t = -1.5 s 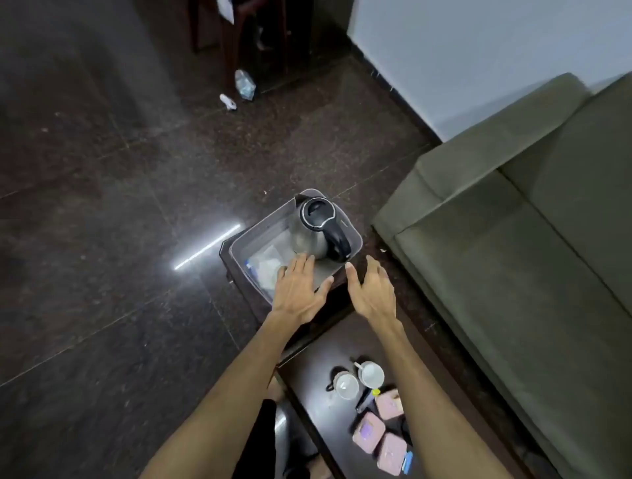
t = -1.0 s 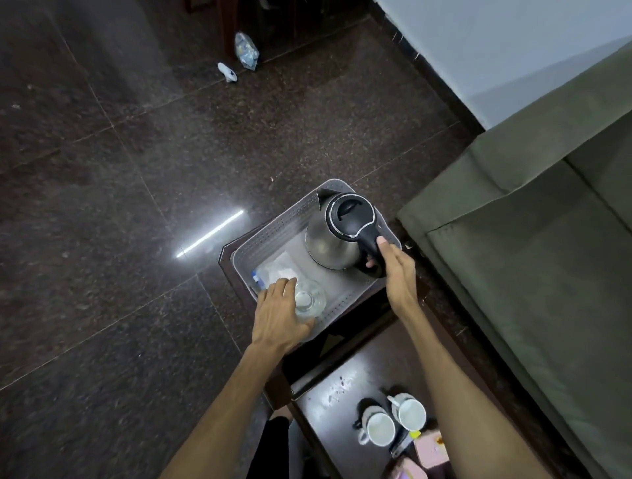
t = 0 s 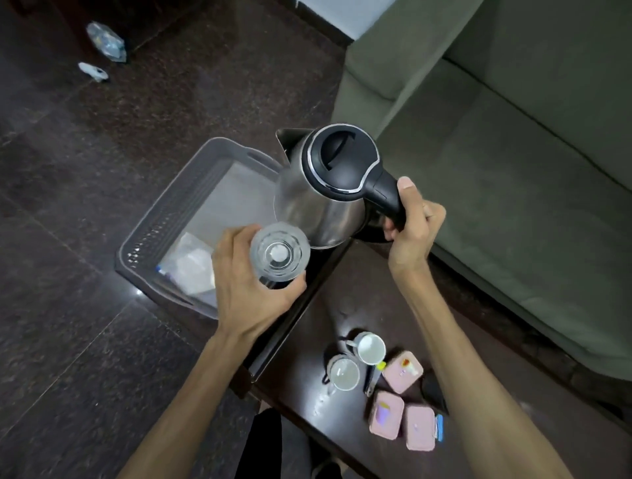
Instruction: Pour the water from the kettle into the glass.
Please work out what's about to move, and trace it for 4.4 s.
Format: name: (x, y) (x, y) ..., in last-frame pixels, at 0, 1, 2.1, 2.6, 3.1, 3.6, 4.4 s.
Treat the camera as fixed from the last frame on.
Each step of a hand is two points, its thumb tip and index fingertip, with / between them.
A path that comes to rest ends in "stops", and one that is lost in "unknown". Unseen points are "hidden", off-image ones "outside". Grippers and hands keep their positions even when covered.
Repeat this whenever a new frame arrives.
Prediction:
steel kettle with black handle: (329, 190) (534, 355) (513, 350) (519, 359) (524, 368) stops
clear drinking glass: (279, 254) (425, 309) stops
left hand: (300, 272)/(263, 233) (429, 330)/(418, 294) (420, 333)/(405, 294) (425, 328)/(411, 294) (422, 332)/(412, 296) (421, 336)/(412, 297) (417, 336)/(409, 296)
right hand: (396, 182)/(391, 232) (544, 333)/(577, 368) (494, 313)/(546, 350) (501, 315)/(547, 354) (508, 321)/(553, 361) (514, 323)/(554, 363) (515, 323)/(560, 366)

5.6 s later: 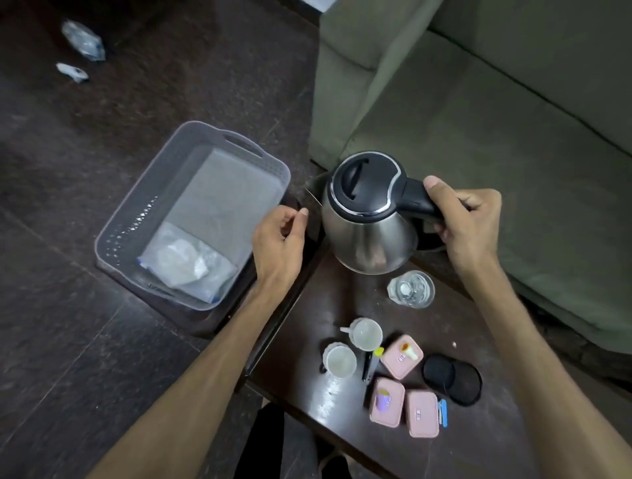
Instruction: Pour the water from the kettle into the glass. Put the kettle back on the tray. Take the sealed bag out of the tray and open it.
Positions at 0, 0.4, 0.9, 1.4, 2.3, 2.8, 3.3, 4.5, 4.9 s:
steel kettle with black handle: (368, 212) (240, 154) (219, 170) (215, 177) stops
clear zip bag with blue seal: (186, 264) (186, 264) (186, 264) (188, 260) (217, 247) (364, 281) (491, 342) (556, 401) (545, 408)
white tissue: (181, 263) (181, 263) (181, 263) (178, 256) (212, 241) (371, 265) (511, 346) hidden hidden
left hand: (301, 211)/(301, 226) (169, 162)/(184, 163) (162, 196)/(166, 170) (158, 252)/(158, 233) (165, 255)/(162, 240) (354, 268)/(363, 271) (497, 327)/(507, 333) (530, 392)/(540, 377) (544, 409)/(543, 410)
right hand: (426, 176)/(440, 227) (257, 106)/(277, 162) (226, 131)/(247, 178) (284, 176)/(278, 182) (237, 242)/(231, 243) (376, 293)/(366, 282) (593, 395)/(587, 382) (583, 429)/(602, 422) (583, 436)/(590, 426)

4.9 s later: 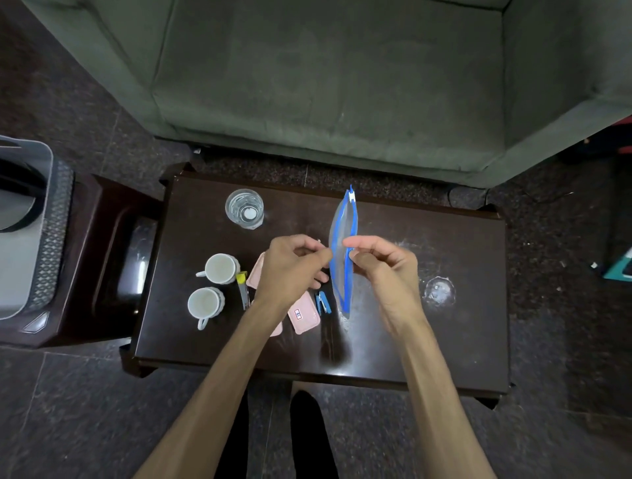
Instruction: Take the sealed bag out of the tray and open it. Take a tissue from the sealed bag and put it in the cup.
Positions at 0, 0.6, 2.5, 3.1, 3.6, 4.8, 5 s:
clear zip bag with blue seal: (343, 252) (352, 243) (291, 191) (218, 223) (231, 236) (168, 224) (158, 226)
white tissue: hidden (352, 248) (289, 187) (328, 260) (322, 263) (331, 268) (331, 268)
left hand: (324, 251)/(325, 253) (329, 253)/(330, 255) (237, 174)/(254, 178) (160, 231)/(179, 234) (175, 238)/(191, 239) (138, 223)/(155, 222) (135, 235)/(145, 228)
right hand: (357, 257)/(344, 245) (375, 259)/(363, 249) (287, 212)/(285, 192) (336, 269)/(324, 256) (323, 270)/(326, 258) (200, 215)/(190, 220) (184, 215)/(177, 218)

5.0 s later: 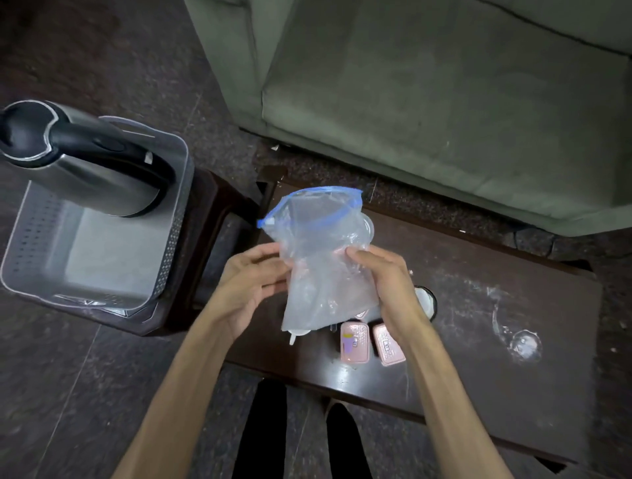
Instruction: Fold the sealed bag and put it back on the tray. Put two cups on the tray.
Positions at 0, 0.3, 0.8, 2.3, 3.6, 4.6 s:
clear zip bag with blue seal: (322, 260) (293, 260) (254, 267) (96, 259) (105, 269) (105, 269)
small white cup: (314, 289) (314, 289) (314, 289) (314, 289) (301, 278) (64, 228)
small white cup: (299, 324) (299, 324) (299, 324) (299, 324) (295, 312) (59, 258)
left hand: (290, 261)/(290, 251) (247, 254)/(240, 236) (207, 244)/(210, 249) (119, 280)/(103, 258) (295, 336)/(292, 302) (46, 278)/(19, 247)
right hand: (347, 252)/(337, 253) (334, 264)/(333, 255) (294, 249)/(302, 256) (127, 263)/(131, 256) (290, 300)/(295, 266) (53, 242)/(49, 210)

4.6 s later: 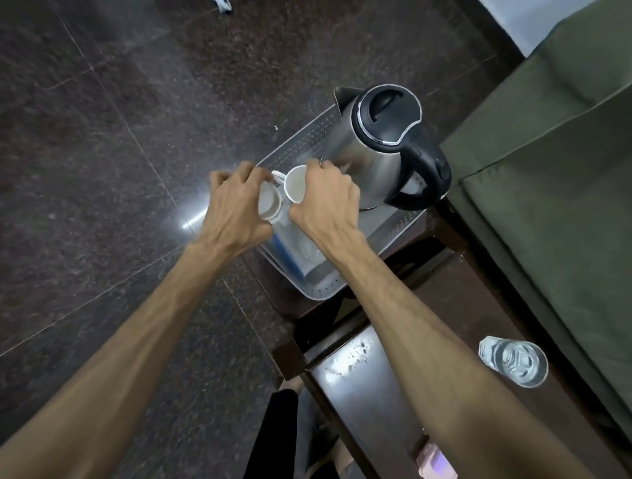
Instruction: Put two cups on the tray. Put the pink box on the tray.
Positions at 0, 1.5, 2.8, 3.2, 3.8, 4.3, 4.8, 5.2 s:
small pink box: (436, 463) (436, 463) (436, 463) (436, 463) (430, 474) (388, 376) (299, 233) (316, 262)
small pink box: outside outside outside outside outside (442, 387) (344, 228) (340, 245)
small purple item: (439, 462) hidden (448, 464) (434, 429) (402, 443) stops
left hand: (268, 222)/(269, 182) (386, 327)/(386, 317) (451, 474)/(448, 464) (442, 442)/(433, 429) outside/(424, 474) (382, 395)/(381, 381) (293, 247)/(282, 231) (312, 279)/(295, 256)
right hand: (300, 200)/(313, 170) (403, 304)/(399, 295) outside outside outside (461, 405)/(463, 402) (368, 236)/(364, 234) (361, 247)/(360, 240)

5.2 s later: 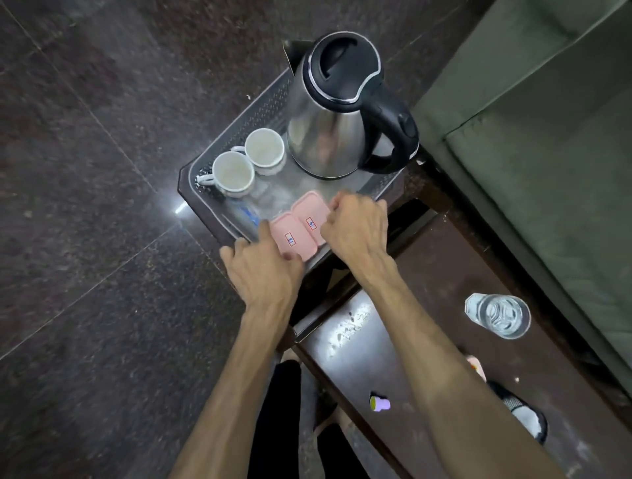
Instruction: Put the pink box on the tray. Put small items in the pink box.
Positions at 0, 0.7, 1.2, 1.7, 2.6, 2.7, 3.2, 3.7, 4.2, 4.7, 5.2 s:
small purple item: (380, 403) (380, 403) (380, 403) (425, 435) (478, 421) (482, 414) (424, 298) (313, 241) (313, 246) stops
small cream and orange item: (471, 374) (471, 374) (471, 374) (471, 374) (481, 375) (478, 363) (386, 284) (284, 246) (294, 256) stops
left hand: (287, 255)/(268, 233) (288, 255)/(277, 246) (383, 429)/(377, 413) (442, 388)/(436, 369) (481, 384)/(481, 373) (480, 375)/(479, 363) (407, 288)/(391, 275) (301, 240)/(285, 234) (306, 251)/(303, 246) (424, 360)/(426, 350) (440, 380)/(431, 370)
right hand: (334, 218)/(334, 210) (368, 230)/(365, 226) (415, 427)/(424, 426) (422, 433)/(425, 430) (480, 417)/(481, 422) (483, 411)/(485, 415) (423, 307)/(432, 295) (312, 236)/(319, 229) (343, 250)/(339, 245) (441, 363)/(442, 355) (466, 397)/(466, 397)

